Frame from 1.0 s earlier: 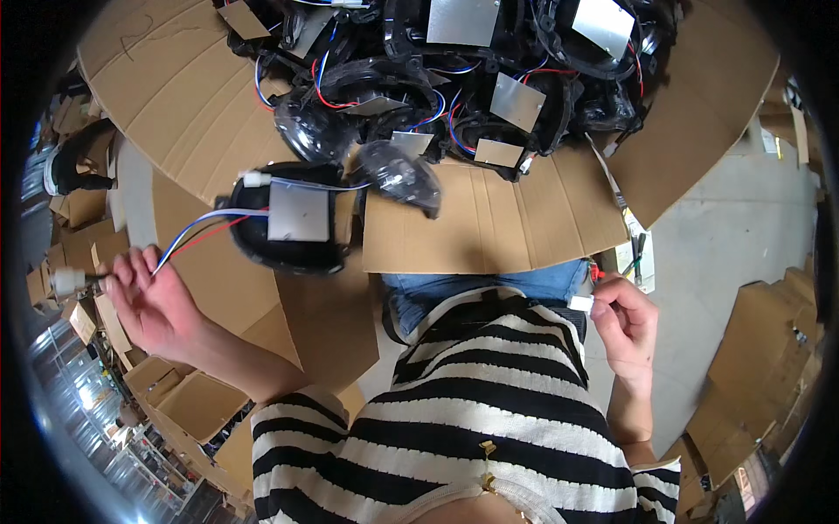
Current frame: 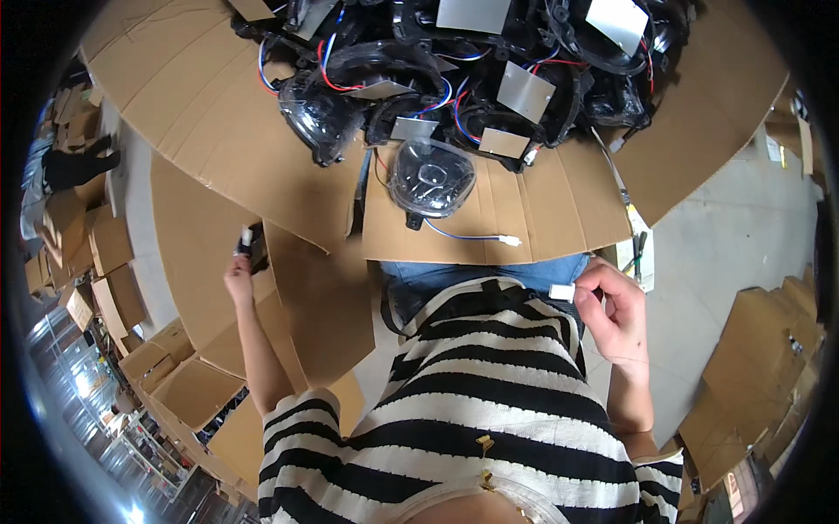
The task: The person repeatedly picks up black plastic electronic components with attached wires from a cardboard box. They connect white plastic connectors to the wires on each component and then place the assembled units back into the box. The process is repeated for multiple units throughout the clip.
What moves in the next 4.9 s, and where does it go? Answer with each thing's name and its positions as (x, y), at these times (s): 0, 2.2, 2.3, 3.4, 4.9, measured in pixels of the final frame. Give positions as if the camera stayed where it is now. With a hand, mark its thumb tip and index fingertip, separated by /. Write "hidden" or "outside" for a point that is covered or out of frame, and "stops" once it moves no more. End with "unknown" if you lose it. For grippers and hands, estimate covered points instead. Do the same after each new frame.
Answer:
white test connector with power lead: (561, 292) (498, 266) (499, 265) (540, 266) (526, 289)
small black lamp with clear lens and wires: (430, 179) (444, 168) (445, 170) (443, 179) (462, 173)
left hand: (241, 258)/(244, 256) (468, 270)/(464, 273) (469, 270)/(465, 272) (418, 245)/(423, 239) (491, 286)/(499, 280)
right hand: (577, 293)/(579, 296) (520, 270)/(523, 271) (520, 269)/(522, 270) (556, 269)/(557, 272) (544, 296)/(550, 298)

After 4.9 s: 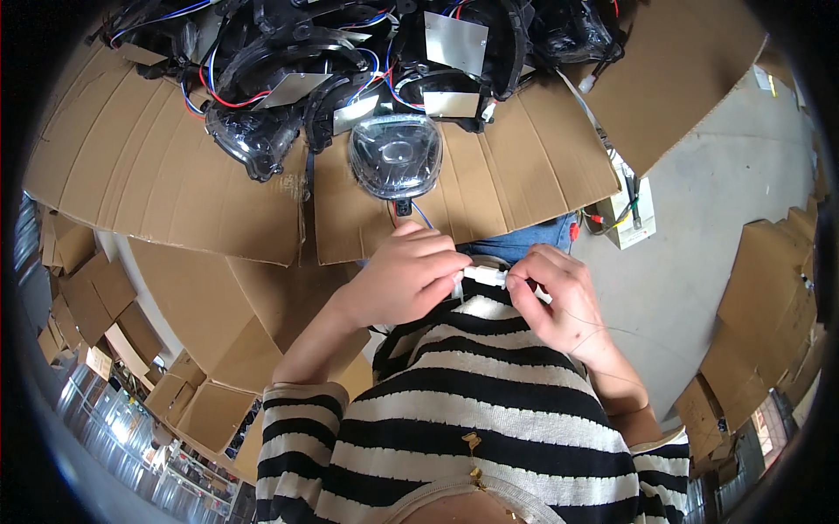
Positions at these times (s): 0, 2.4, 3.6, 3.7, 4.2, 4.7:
white test connector with power lead: (493, 276) (516, 266) (516, 267) (512, 268) (514, 303) (531, 289)
small black lamp with clear lens and wires: (461, 43) (461, 43) (418, 176) (428, 197) (430, 175) (454, 192)
right hand: (515, 281)/(522, 283) (538, 271)/(535, 270) (537, 266)/(536, 268) (535, 269)/(534, 269) (539, 304)/(542, 302) (559, 298)/(560, 293)

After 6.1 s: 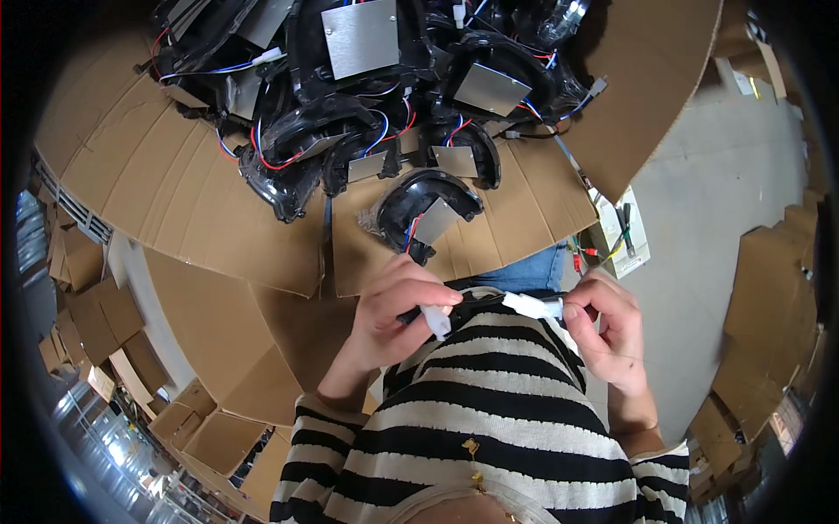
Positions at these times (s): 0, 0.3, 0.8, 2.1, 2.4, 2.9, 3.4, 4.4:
white test connector with power lead: (552, 309) (559, 305) (551, 331) (527, 349) (508, 339) (509, 328) (506, 330) (511, 326)
small black lamp with clear lens and wires: (425, 212) (410, 216) (420, 211) (225, 366) (234, 312) hidden hidden hidden
small black lamp with clear lens and wires: (311, 128) (311, 128) (311, 128) (311, 128) (311, 128) (311, 128) (429, 198) (410, 163)
left hand: (440, 311)/(454, 298) (450, 320)/(467, 311) (451, 316)/(459, 307) (131, 419)/(140, 416) (227, 311)/(228, 308) (286, 304)/(271, 292) (447, 249)/(461, 230) (450, 208)/(447, 207)
right hand: (565, 312)/(570, 313) (576, 308)/(579, 308) (568, 330)/(571, 328) (544, 349)/(542, 342) (527, 342)/(522, 334) (526, 333)/(526, 329) stops

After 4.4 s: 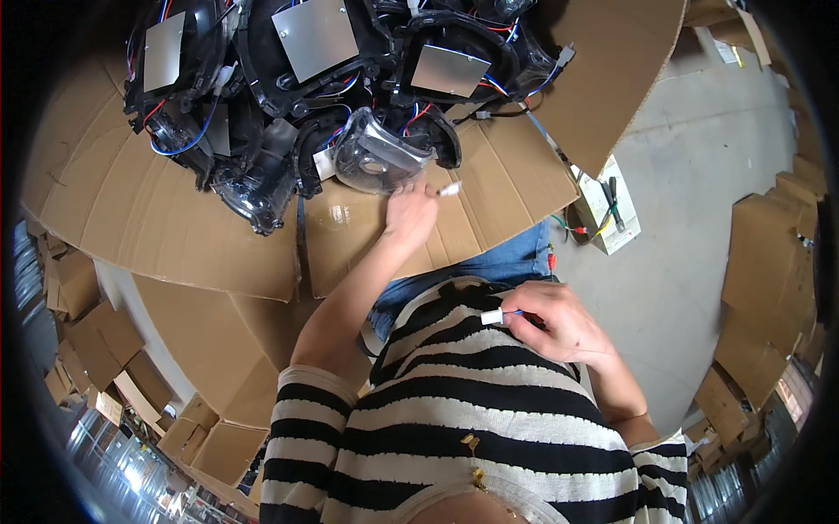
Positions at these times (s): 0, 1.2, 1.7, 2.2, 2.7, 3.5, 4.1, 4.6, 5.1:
white test connector with power lead: (492, 317) (498, 296) (498, 283) (528, 305) (470, 289) (489, 275) (514, 356) (524, 379) (538, 413)
small black lamp with clear lens and wires: (380, 155) (446, 175) (440, 173) (418, 169) (424, 174) (425, 164) (196, 318) hidden hidden
small black lamp with clear lens and wires: (430, 136) (430, 136) (430, 136) (430, 136) (430, 136) (430, 136) (430, 136) (430, 136) (417, 170)
left hand: (425, 197)/(422, 196) (459, 284)/(481, 257) (458, 283)/(471, 260) (420, 284)/(427, 271) (425, 271)/(428, 267) (384, 264)/(389, 255) (144, 363)/(149, 362) (213, 305)/(211, 304) (415, 151)/(397, 145)
right hand: (513, 320)/(510, 314) (513, 300)/(512, 300) (518, 287)/(519, 289) (542, 309)/(541, 307) (489, 293)/(487, 288) (506, 282)/(507, 281) (529, 358)/(527, 355) (566, 495)/(569, 468) (567, 407)/(564, 400)

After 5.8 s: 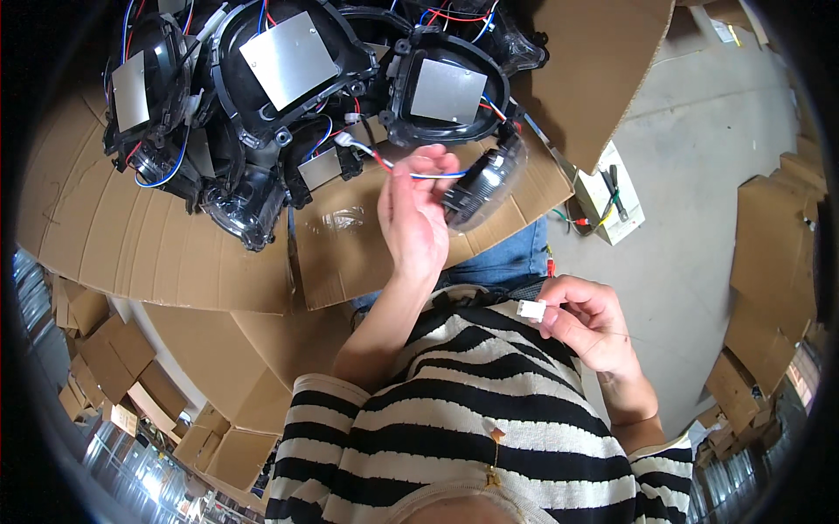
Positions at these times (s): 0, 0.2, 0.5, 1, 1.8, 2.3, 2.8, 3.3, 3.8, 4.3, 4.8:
white test connector with power lead: (531, 310) (524, 313) (495, 317) (516, 303) (442, 301) (393, 289) (395, 282) (408, 298) (411, 299) (461, 280) (465, 283)
small black lamp with clear lens and wires: (482, 183) (454, 211) (347, 218) (299, 260) (334, 201) (333, 199) (357, 192) (337, 208) (336, 209) (251, 321) hidden
left hand: (396, 172)/(426, 169) (351, 216)/(367, 204) (290, 251)/(301, 233) (296, 226)/(343, 168) (342, 260)/(342, 253) (368, 286)/(369, 252) (376, 283)/(377, 249) (369, 306)/(373, 293) (373, 309)/(378, 295) (139, 442)/(127, 422) (227, 326)/(233, 324)
right hand: (540, 317)/(534, 316) (535, 318)/(529, 317) (508, 323)/(505, 321) (530, 313)/(526, 312) (461, 306)/(459, 304) (411, 293)/(410, 289) (415, 282)/(418, 283) (425, 298)/(422, 296) (429, 299)/(430, 298) (477, 281)/(474, 284) (483, 288)/(479, 286)

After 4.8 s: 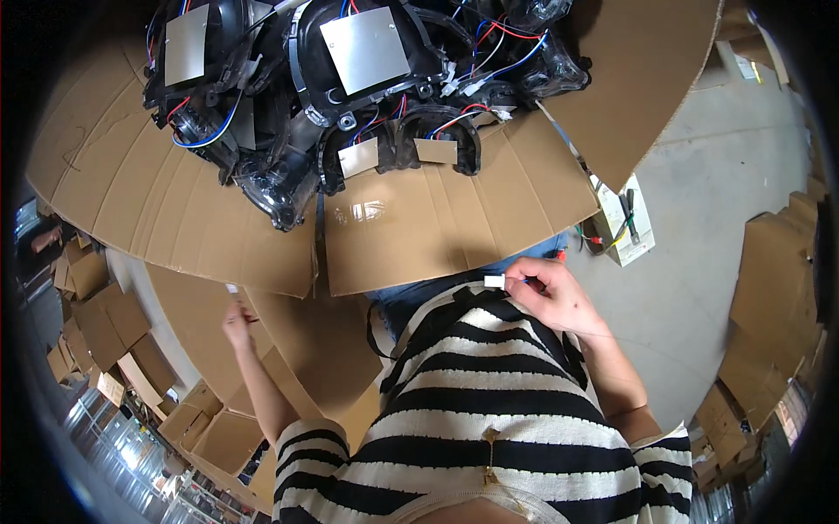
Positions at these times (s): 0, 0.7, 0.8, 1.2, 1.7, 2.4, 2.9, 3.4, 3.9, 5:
white test connector with power lead: (494, 282) (504, 290) (504, 289) (504, 283) (515, 294) (501, 282) (508, 281) (505, 305) (501, 286) (509, 275)
small black lamp with clear lens and wires: (439, 140) (440, 136) (439, 141) (416, 189) (430, 191) (437, 188) (443, 204) (447, 203) stops
left hand: (235, 305)/(241, 304) (456, 149)/(449, 125) (456, 160)/(451, 140) (414, 247)/(414, 234) (458, 280)/(459, 266) (476, 280)/(485, 255) (474, 315)/(473, 320) (480, 318)/(478, 331) (491, 307)/(491, 323) (478, 301)/(488, 311)
right hand: (511, 287)/(507, 286) (521, 295)/(518, 292) (520, 294)/(517, 291) (522, 286)/(521, 287) (531, 298)/(530, 296) (520, 289)/(521, 286) (525, 287)/(526, 281) (522, 306)/(522, 299) (521, 284)/(521, 281) (530, 275)/(529, 272)

